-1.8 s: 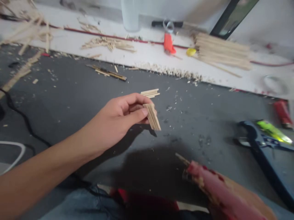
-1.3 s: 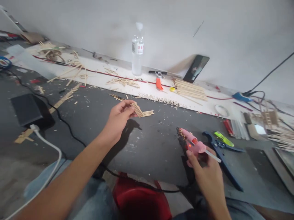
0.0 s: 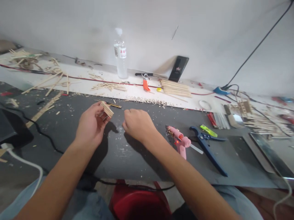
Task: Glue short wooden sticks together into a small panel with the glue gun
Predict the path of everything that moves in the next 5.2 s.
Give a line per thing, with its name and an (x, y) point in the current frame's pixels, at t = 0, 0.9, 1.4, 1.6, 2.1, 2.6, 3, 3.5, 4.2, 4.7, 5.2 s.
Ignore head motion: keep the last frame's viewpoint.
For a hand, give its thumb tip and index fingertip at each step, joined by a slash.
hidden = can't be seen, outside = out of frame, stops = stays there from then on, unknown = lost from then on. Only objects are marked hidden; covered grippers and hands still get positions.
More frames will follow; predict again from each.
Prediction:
small wooden stick panel: (107, 110) (139, 152) (140, 152) (140, 151) (140, 151) (141, 151) (141, 152) (141, 152) (140, 155) (141, 155) (142, 154)
short wooden stick: hidden (146, 151) (146, 153) (146, 153) (146, 152) (145, 152) (145, 151) (145, 152) (141, 155) stops
left hand: (104, 102)/(105, 104) (138, 153)/(140, 152) (139, 151)/(141, 152) (139, 151)/(141, 152) (139, 151)/(141, 151) (139, 151)/(141, 152) (139, 151)/(141, 152) (139, 150)/(141, 151) (135, 157)/(142, 149) (137, 162)/(144, 157) (138, 161)/(144, 158)

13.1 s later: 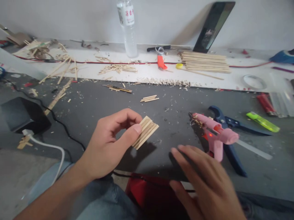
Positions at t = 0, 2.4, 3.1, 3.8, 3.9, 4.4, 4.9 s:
small wooden stick panel: (145, 132) (135, 127) (164, 146) (168, 155) (168, 156) (170, 157) (166, 158)
neon green lighter: (263, 122) (254, 115) (249, 126) (230, 166) (231, 164) (234, 166) (221, 168)
left hand: (139, 123)/(141, 130) (140, 118)/(140, 130) (157, 148)/(161, 143) (162, 157)/(168, 154) (162, 156)/(166, 154) (165, 157)/(167, 154) (161, 160)/(165, 160)
right hand: (179, 179)/(175, 155) (258, 119)/(258, 119) unknown

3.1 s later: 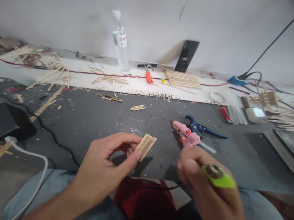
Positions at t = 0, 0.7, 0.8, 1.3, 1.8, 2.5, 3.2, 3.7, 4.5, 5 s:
small wooden stick panel: (145, 147) (148, 155) (149, 156) (150, 156) (148, 158) (138, 157) (108, 112) (139, 143) (154, 153) (159, 164)
neon green lighter: (210, 131) (182, 155) (183, 154) (181, 154) (176, 158) (176, 159) (189, 173) (175, 209) (189, 172) (182, 179)
left hand: (140, 149)/(143, 145) (144, 156)/(148, 154) (144, 156)/(148, 154) (147, 157)/(149, 154) (143, 160)/(147, 160) (138, 154)/(137, 157) (109, 113)/(108, 114) (143, 136)/(144, 145) (156, 145)/(152, 154) (164, 168)/(157, 163)

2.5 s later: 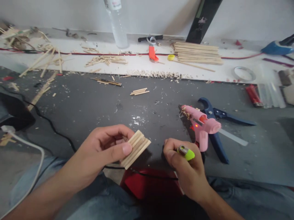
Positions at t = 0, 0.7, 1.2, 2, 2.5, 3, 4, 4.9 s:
small wooden stick panel: (136, 149) (99, 96) (137, 132) (157, 144) (163, 156) (162, 157) (153, 148) (149, 131)
neon green lighter: (187, 153) (204, 169) (182, 200) (206, 169) (197, 180) (194, 182) (268, 107) (233, 99)
dark blue cutting pliers: (214, 119) (214, 119) (214, 119) (214, 119) (214, 119) (214, 119) (214, 119) (221, 123)
left hand: (135, 145)/(136, 149) (102, 97)/(99, 98) (143, 123)/(143, 135) (160, 134)/(155, 145) (169, 163)/(161, 155) (172, 171)/(165, 171) (156, 154)/(149, 163) (159, 132)/(154, 132)
right hand: (168, 150)/(176, 167) (163, 177)/(168, 181) (193, 199)/(184, 206) (177, 162)/(181, 171) (164, 170)/(170, 139) (166, 169)/(168, 144) (251, 109)/(252, 106) (212, 136)/(229, 118)

